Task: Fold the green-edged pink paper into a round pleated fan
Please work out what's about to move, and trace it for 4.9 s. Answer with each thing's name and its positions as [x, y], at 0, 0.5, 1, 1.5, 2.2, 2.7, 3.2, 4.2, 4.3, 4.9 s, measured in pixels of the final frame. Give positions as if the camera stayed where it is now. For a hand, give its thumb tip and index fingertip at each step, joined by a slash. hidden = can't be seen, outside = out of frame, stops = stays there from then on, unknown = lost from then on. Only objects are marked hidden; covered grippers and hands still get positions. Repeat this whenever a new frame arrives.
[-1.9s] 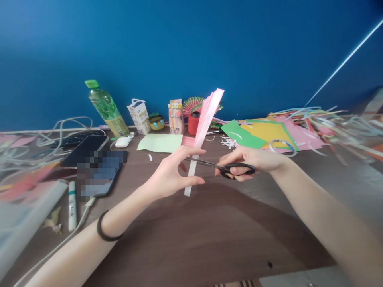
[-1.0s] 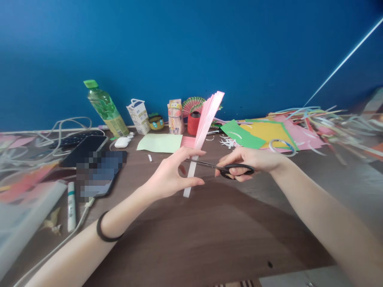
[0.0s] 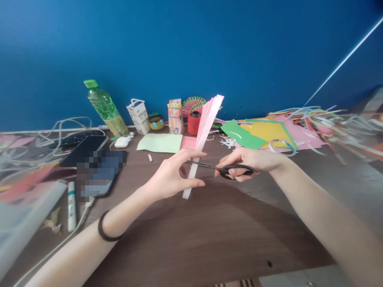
pleated pink paper with green edge: [207, 124] [191, 119] [186, 118] [199, 120] [204, 118] [199, 124] [189, 132] [181, 147] [180, 152] [180, 156]
black-handled scissors: [225, 169] [229, 162] [229, 147] hidden hidden [233, 151] stops
white tape roll with red core: [190, 180] [184, 176] [182, 175] [187, 183] [193, 182] [183, 188] [174, 193] [150, 182] stops
left hand: [204, 183]/[206, 156] [197, 175]/[197, 145] [193, 172]/[195, 142] [201, 187]/[208, 150] [195, 191]/[213, 158] [197, 187]/[204, 153] [194, 188]/[199, 152] [192, 157]/[191, 151] [190, 157]/[189, 153] [175, 145]/[182, 148]
right hand: [227, 175]/[217, 177] [231, 167]/[222, 169] [228, 153]/[229, 148] [212, 154]/[207, 156] [208, 156]/[207, 159] [205, 158]/[202, 163] [201, 163]/[199, 167] [196, 175]/[200, 180] stops

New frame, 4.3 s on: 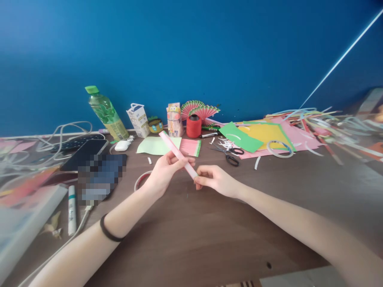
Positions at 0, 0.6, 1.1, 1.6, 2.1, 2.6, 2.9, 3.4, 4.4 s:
pleated pink paper with green edge: [178, 155] [179, 159] [180, 162] [185, 153] [187, 151] [188, 152] [189, 152] [198, 150] [211, 160]
left hand: [189, 159]/[187, 156] [174, 148]/[181, 151] [162, 144]/[169, 142] [165, 143]/[167, 139] [171, 153]/[170, 142] [171, 155]/[171, 147] [170, 154]/[171, 151] [179, 156]/[176, 160] [197, 174]/[198, 175]
right hand: [193, 179]/[198, 185] [195, 179]/[201, 184] [196, 178]/[201, 184] [204, 163]/[205, 167] [212, 156]/[211, 156] [213, 156]/[212, 155] [214, 156]/[212, 155] [217, 159]/[215, 145] [201, 174]/[197, 173]

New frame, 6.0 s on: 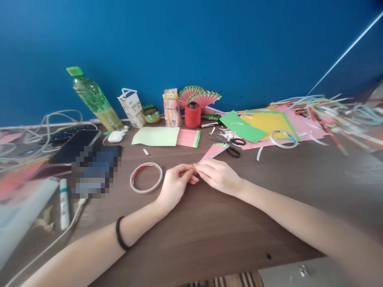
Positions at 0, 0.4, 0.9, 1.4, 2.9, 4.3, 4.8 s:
left hand: [197, 170]/[199, 170] [196, 170]/[198, 169] [197, 170]/[198, 169] [197, 169]/[197, 169] [198, 168]/[199, 170] [198, 170]/[200, 171] [197, 172]/[201, 177]
right hand: [199, 170]/[197, 173] [199, 170]/[195, 172] [200, 171]/[195, 172] [200, 170]/[199, 169] [202, 168]/[202, 171] [201, 169]/[202, 170] [203, 169]/[205, 176]

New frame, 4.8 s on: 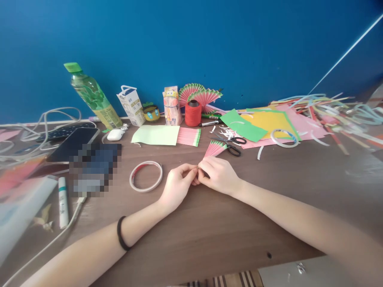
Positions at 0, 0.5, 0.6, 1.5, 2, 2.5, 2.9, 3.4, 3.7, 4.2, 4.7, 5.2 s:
pleated pink paper with green edge: [212, 151] [214, 151] [213, 151] [206, 150] [205, 148] [207, 147] [205, 145] [185, 152] [183, 152] [170, 157] [149, 150] [144, 147]
pleated pink paper with green edge: [187, 136] [187, 136] [187, 136] [187, 136] [187, 136] [187, 136] [187, 136] [187, 136] [187, 135] [198, 105] [205, 108] [211, 111]
white tape backing strip: hidden hidden hidden [202, 157] [214, 140] [242, 124] [249, 126] hidden hidden hidden hidden hidden
left hand: [197, 171]/[201, 176] [196, 168]/[199, 171] [198, 169]/[200, 171] [191, 163]/[193, 165] [188, 161]/[190, 164] [190, 163]/[189, 163] [187, 160]/[187, 162] [162, 139]/[163, 141] [160, 133]/[159, 140] [155, 128]/[158, 133] [150, 115]/[157, 119] [150, 111]/[148, 116]
right hand: [203, 167]/[205, 175] [202, 166]/[203, 172] [201, 167]/[203, 172] [208, 155]/[203, 159] [225, 133]/[224, 136] [260, 112]/[259, 117] [262, 117]/[259, 116] [193, 137]/[191, 128] [192, 141]/[190, 132] [208, 108]/[206, 104] [216, 96]/[215, 101] [222, 102]/[216, 103]

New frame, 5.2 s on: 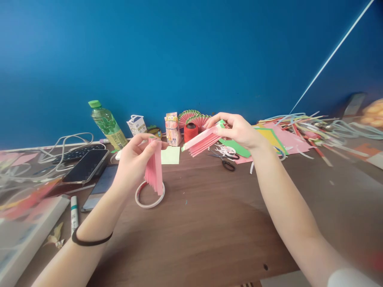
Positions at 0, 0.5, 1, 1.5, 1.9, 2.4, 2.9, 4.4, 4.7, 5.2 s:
pleated pink paper with green edge: [154, 167] [166, 176] [175, 177] [173, 178] [173, 173] [176, 174] [176, 175] [177, 175] [177, 176] [174, 183]
pleated pink paper with green edge: [203, 141] [199, 175] [206, 186] [200, 179] [201, 179] [198, 178] [196, 177] [197, 178] [197, 179] [195, 185]
left hand: [159, 141]/[157, 143] [165, 146]/[169, 152] [184, 162]/[185, 158] [182, 159]/[181, 156] [181, 161]/[180, 156] [184, 165]/[185, 159] [185, 166]/[185, 159] [186, 168]/[187, 161] [187, 169]/[187, 164] [185, 165]/[190, 162]
right hand: [212, 131]/[209, 131] [194, 156]/[194, 155] [191, 166]/[189, 160] [189, 158]/[185, 152] [190, 160]/[193, 155] [190, 160]/[192, 156] [189, 161]/[196, 155] [190, 162]/[194, 155] [189, 163]/[193, 156] [187, 164]/[189, 155]

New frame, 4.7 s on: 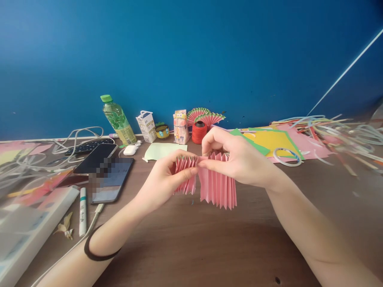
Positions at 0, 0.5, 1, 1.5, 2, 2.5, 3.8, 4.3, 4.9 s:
pleated pink paper with green edge: [187, 175] [183, 182] [176, 188] [177, 188] [180, 187] stops
pleated pink paper with green edge: [217, 182] [213, 187] [211, 197] [211, 196] [211, 195] [210, 194] [208, 190] [210, 189] [208, 185]
left hand: [199, 168]/[198, 163] [196, 164]/[201, 161] [195, 164]/[193, 169] [197, 166]/[196, 168] [197, 164]/[196, 165] [198, 164]/[197, 165] [197, 163]/[198, 160] [197, 166]/[196, 165] [197, 167]/[197, 166]
right hand: [202, 163]/[206, 155] [199, 163]/[201, 153] [200, 167]/[197, 156] [199, 168]/[197, 157] [197, 167]/[197, 156] [197, 168]/[197, 156] [194, 163]/[196, 154] [196, 162]/[196, 159] [197, 163]/[197, 158]

